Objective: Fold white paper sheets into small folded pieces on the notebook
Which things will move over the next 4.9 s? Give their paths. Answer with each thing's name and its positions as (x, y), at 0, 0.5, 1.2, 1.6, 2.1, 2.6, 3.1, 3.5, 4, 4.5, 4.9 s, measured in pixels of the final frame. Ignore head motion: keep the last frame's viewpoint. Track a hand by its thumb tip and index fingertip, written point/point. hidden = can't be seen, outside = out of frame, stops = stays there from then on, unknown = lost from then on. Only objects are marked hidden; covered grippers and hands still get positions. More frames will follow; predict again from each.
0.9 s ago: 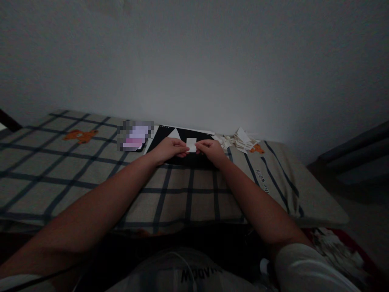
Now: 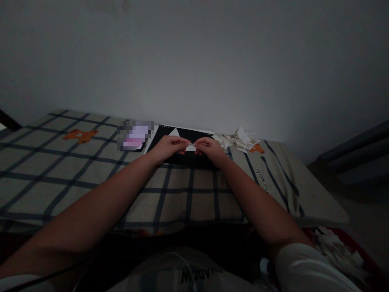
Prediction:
left hand: (190, 147)/(191, 144) (192, 148)/(189, 146) (192, 147)/(190, 148) (191, 148)/(189, 148) (189, 147)/(189, 148) (189, 146)/(189, 148) (189, 147)/(187, 151) (190, 150)/(188, 152) (190, 147)/(187, 151) (189, 144)/(187, 148) (191, 148)/(189, 148)

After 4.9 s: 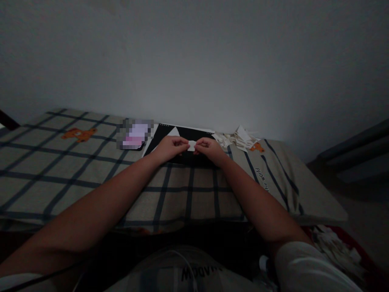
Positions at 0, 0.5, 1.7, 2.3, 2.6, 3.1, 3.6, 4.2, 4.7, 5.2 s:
right hand: (193, 147)/(195, 147) (194, 148)/(194, 144) (192, 147)/(193, 146) (193, 149)/(191, 150) (195, 148)/(190, 150) (191, 146)/(190, 147) (191, 147)/(190, 149) (192, 148)/(192, 153) (191, 148)/(193, 156) (190, 147)/(190, 152)

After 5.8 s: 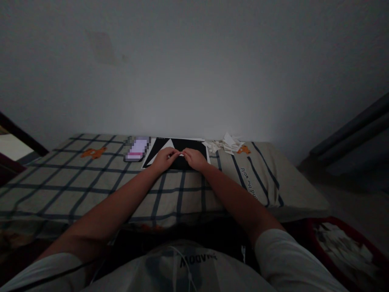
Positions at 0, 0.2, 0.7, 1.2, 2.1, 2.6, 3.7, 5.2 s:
small folded white paper: (181, 154) (183, 152) (188, 149) (188, 150) (187, 150) (187, 150) (187, 150) (185, 153)
left hand: (180, 154)/(179, 156) (183, 152)/(181, 158) (186, 149)/(186, 155) (186, 151)/(185, 156) (186, 151)/(186, 153) (188, 152)/(188, 154) (183, 147)/(184, 151) (184, 151)/(185, 151)
right hand: (183, 154)/(182, 158) (185, 151)/(183, 155) (188, 152)/(186, 149) (190, 148)/(192, 151) (189, 150)/(189, 146) (189, 151)/(188, 147) (189, 155)/(187, 147) (187, 155)/(186, 155)

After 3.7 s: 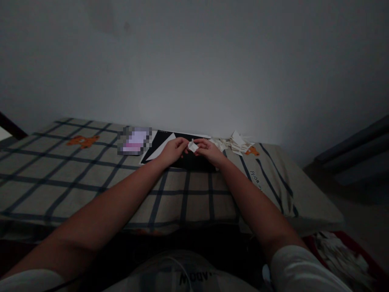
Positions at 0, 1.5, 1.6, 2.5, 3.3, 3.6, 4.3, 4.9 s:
white paper sheet with diagonal crease: (165, 144) (165, 144) (165, 144) (172, 145) (185, 148) (188, 144) (191, 144) (184, 141)
left hand: (190, 143)/(189, 146) (190, 147)/(190, 147) (191, 147)/(191, 145) (178, 150)/(169, 138) (185, 141)/(183, 138) (184, 139)/(183, 143) (190, 150)/(188, 139) (176, 135)/(178, 139)
right hand: (195, 152)/(193, 143) (194, 152)/(192, 152) (195, 151)/(192, 151) (216, 140)/(216, 142) (196, 147)/(195, 148) (198, 147)/(198, 149) (198, 145)/(199, 148) (200, 150)/(205, 153)

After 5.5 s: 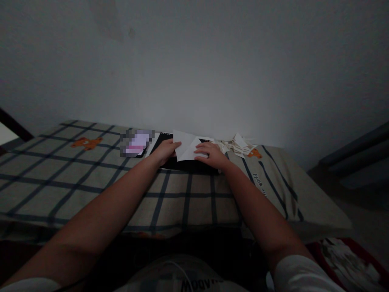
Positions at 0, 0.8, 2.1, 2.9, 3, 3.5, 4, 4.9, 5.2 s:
white paper sheet with diagonal crease: (186, 146) (194, 145) (191, 162) (192, 162) (191, 162) (191, 162) (190, 161) (193, 159) (193, 159)
left hand: (183, 144)/(183, 143) (193, 149)/(192, 147) (192, 154)/(193, 152) (192, 153)/(193, 152) (192, 153)/(192, 152) (192, 154)/(192, 152) (191, 154)/(191, 153) (190, 145)/(187, 147) (189, 143)/(187, 145)
right hand: (196, 159)/(193, 153) (199, 147)/(198, 152) (198, 150)/(197, 151) (198, 151)/(198, 151) (197, 150)/(198, 150) (198, 150)/(199, 152) (198, 150)/(199, 153) (199, 147)/(200, 149) (199, 147)/(199, 149)

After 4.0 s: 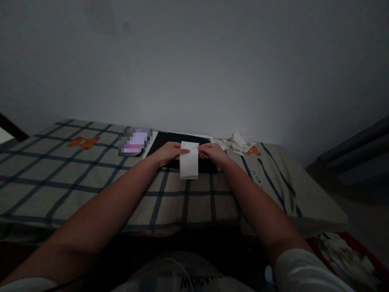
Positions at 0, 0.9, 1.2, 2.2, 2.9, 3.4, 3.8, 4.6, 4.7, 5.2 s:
white paper sheet with diagonal crease: (189, 160) (191, 157) (192, 158) (191, 148) (192, 146) (191, 145) (193, 142) (193, 138) stops
left hand: (190, 152)/(190, 151) (188, 143)/(186, 145) (187, 141)/(186, 143) (188, 143)/(184, 146) (187, 145)/(186, 148) (187, 143)/(186, 146) (186, 145)/(187, 148) stops

